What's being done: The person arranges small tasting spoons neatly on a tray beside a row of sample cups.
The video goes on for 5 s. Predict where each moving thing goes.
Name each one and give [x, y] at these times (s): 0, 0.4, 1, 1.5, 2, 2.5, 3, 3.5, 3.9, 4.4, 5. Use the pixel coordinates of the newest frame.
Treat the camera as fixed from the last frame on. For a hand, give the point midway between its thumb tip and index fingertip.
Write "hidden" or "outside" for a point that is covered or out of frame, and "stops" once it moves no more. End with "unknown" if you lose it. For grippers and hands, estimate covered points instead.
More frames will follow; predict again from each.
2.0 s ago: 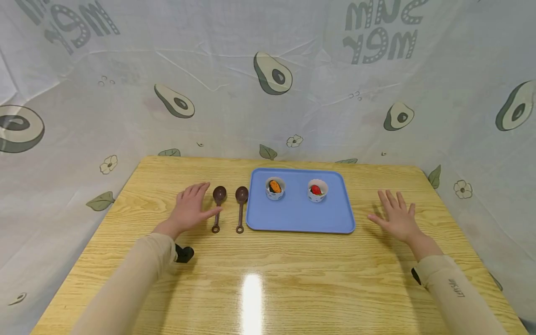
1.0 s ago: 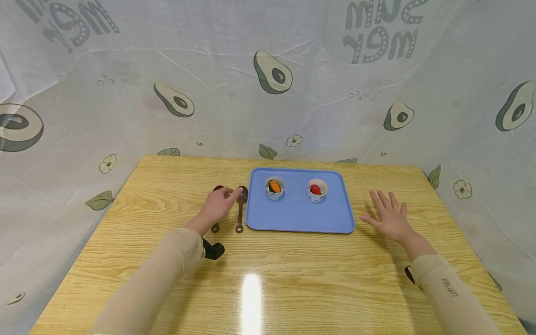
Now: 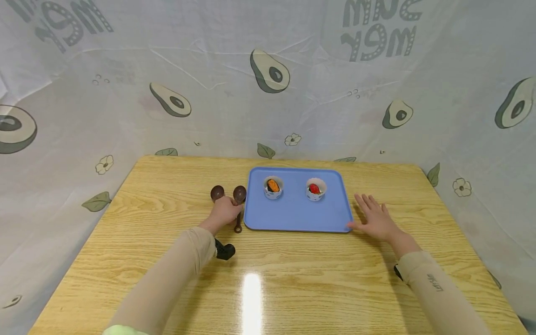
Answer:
dark brown spoon: [239, 206] [240, 206] [239, 204] [238, 202] [240, 201] [242, 198] [247, 198] [254, 196] [261, 195] [270, 193] [282, 193]
left hand: [233, 209] [234, 209] [233, 207] [233, 205] [234, 202] [237, 200] [242, 199] [248, 197] [256, 197] [264, 195] [276, 196]

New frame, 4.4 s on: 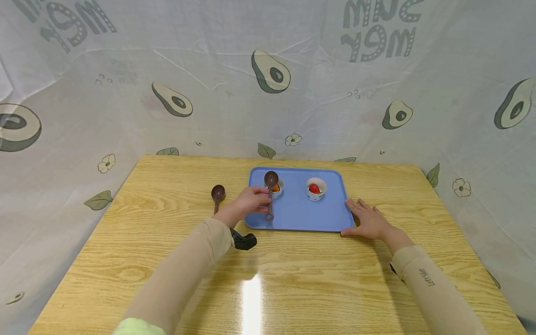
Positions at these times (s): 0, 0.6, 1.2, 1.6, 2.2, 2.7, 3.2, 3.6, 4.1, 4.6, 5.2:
dark brown spoon: [271, 193] [282, 193] [290, 194] [291, 195] [292, 199] stops
left hand: [265, 195] [277, 195] [285, 198] [286, 200] [287, 205] [286, 206] [287, 208] [286, 207] [285, 205] [274, 198] [233, 187]

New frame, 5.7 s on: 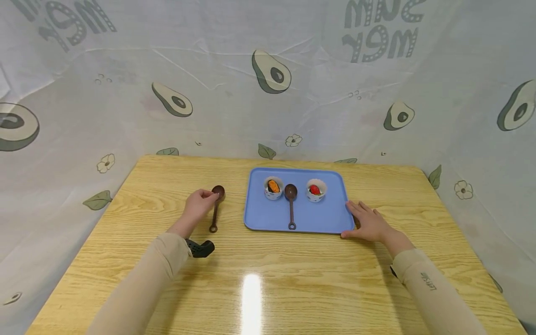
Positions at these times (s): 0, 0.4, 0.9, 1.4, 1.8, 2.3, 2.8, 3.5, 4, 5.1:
dark brown spoon: [216, 206] [216, 206] [217, 206] [221, 206] [221, 204] [223, 203] [228, 200] [242, 195] [258, 193] [289, 190]
left hand: [210, 195] [208, 200] [211, 204] [215, 205] [216, 204] [218, 200] [224, 197] [236, 193] [248, 190] [279, 187]

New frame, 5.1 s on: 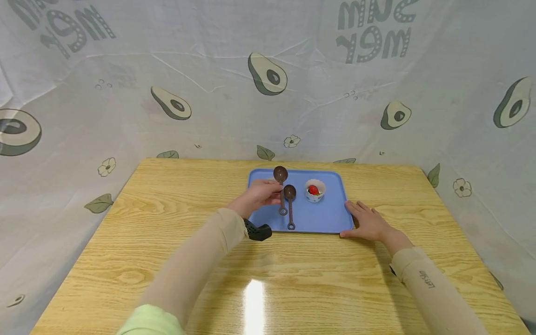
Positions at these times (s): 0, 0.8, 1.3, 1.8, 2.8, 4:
dark brown spoon: [281, 188] [309, 191] [324, 194] [331, 196] [335, 199] [335, 204]
left hand: [277, 187] [304, 189] [318, 193] [326, 196] [328, 201] [328, 208]

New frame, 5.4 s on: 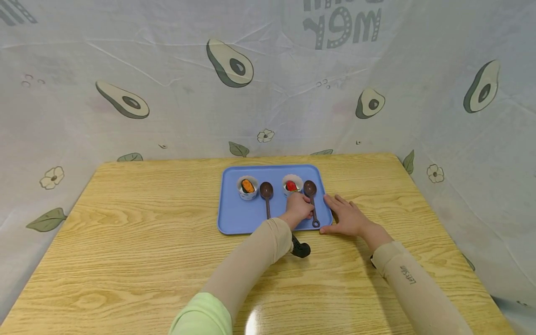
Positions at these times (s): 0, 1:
left hand: [306, 205] [271, 195]

